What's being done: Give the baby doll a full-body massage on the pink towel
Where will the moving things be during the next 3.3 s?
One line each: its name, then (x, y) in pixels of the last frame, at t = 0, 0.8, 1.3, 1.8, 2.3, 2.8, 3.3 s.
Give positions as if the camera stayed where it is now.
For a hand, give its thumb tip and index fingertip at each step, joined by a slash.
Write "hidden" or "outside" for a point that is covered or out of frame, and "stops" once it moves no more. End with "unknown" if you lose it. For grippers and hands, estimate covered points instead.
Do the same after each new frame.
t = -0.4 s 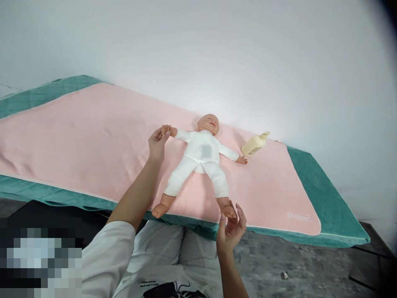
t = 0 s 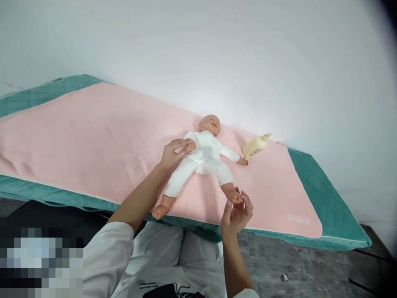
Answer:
left hand: (192, 150)/(191, 143) (194, 156)/(198, 152) (192, 153)/(195, 148) (187, 146)/(185, 139) (172, 133)/(167, 127) (160, 131)/(161, 133) (158, 136)/(156, 134)
right hand: (229, 203)/(244, 198) (219, 186)/(230, 180) (222, 193)/(236, 189) (222, 211)/(236, 208) (218, 220)/(231, 216) (214, 220)/(222, 214) (213, 220)/(220, 213)

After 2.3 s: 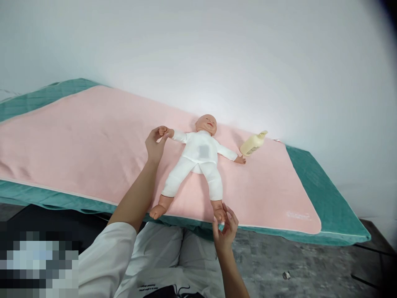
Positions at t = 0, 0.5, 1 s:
left hand: (168, 134)/(163, 128) (157, 132)/(158, 134) (155, 137)/(153, 135)
right hand: (217, 218)/(229, 214) (212, 218)/(220, 212) (212, 218)/(218, 212)

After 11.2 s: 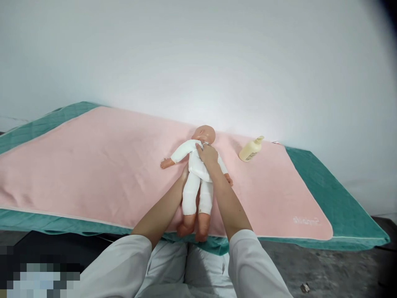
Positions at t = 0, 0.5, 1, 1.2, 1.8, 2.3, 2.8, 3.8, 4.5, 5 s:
right hand: (197, 144)/(202, 141) (196, 146)/(201, 143) (203, 143)/(207, 140) (214, 161)/(218, 152) (207, 204)/(222, 179) (215, 188)/(214, 178) (211, 181)/(204, 178) (210, 180)/(205, 172) stops

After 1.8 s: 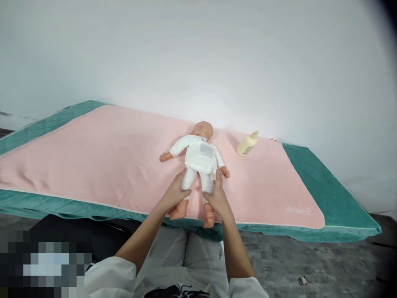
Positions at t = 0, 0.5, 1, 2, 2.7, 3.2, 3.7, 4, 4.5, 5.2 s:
left hand: (193, 187)/(195, 171) (192, 172)/(195, 166) (200, 170)/(204, 170) (196, 164)/(201, 166) (198, 163)/(201, 165) (198, 164)/(202, 165) (198, 162)/(202, 161) (199, 161)/(203, 161) (199, 161)/(203, 160) (200, 159)/(204, 155)
right hand: (203, 192)/(218, 170) (212, 177)/(210, 169) (208, 172)/(201, 168) (207, 171)/(202, 164) (207, 169)/(202, 164) (206, 170)/(203, 164) (206, 165)/(202, 159) (206, 165)/(202, 160) (206, 165)/(202, 160) (206, 158)/(202, 151)

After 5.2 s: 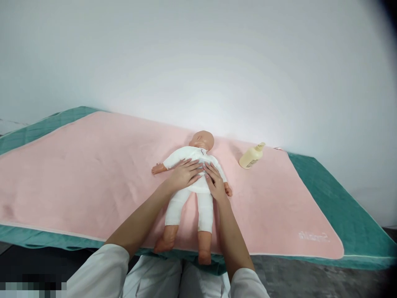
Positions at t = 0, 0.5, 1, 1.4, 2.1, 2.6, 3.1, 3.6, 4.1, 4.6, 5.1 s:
left hand: (200, 176)/(204, 171) (200, 175)/(204, 173) (203, 169)/(207, 165) (204, 169)/(205, 165) (203, 168)/(206, 162) (204, 163)/(205, 158) (203, 163)/(205, 160) (202, 160)/(205, 157) (203, 160)/(205, 157) (201, 161)/(204, 158) (194, 173)/(198, 170)
right hand: (206, 176)/(203, 167) (206, 175)/(202, 167) (206, 170)/(205, 160) (206, 169)/(204, 161) (206, 168)/(205, 159) (205, 163)/(203, 156) (205, 164)/(202, 158) (206, 160)/(203, 155) (204, 160)/(202, 156) (207, 160)/(205, 155) (213, 177)/(213, 168)

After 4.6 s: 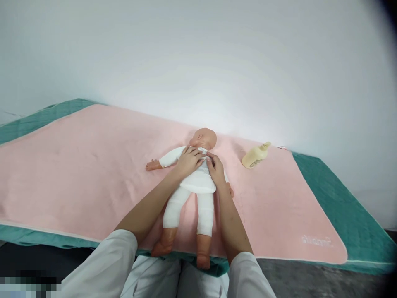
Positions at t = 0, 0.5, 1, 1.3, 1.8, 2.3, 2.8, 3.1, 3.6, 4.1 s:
left hand: (203, 159)/(206, 157) (195, 172)/(199, 169) (197, 190)/(199, 187) (198, 189)/(200, 188) (198, 187)/(200, 186) (201, 178)/(204, 176) (201, 178)/(203, 177) (201, 177)/(203, 177) (202, 173)/(204, 169) (201, 173)/(204, 167)
right hand: (208, 159)/(207, 153) (215, 177)/(215, 168) (207, 191)/(204, 185) (207, 191)/(203, 186) (207, 190)/(203, 186) (206, 182)/(204, 176) (206, 181)/(203, 177) (205, 180)/(203, 176) (205, 177)/(204, 171) (204, 177)/(203, 168)

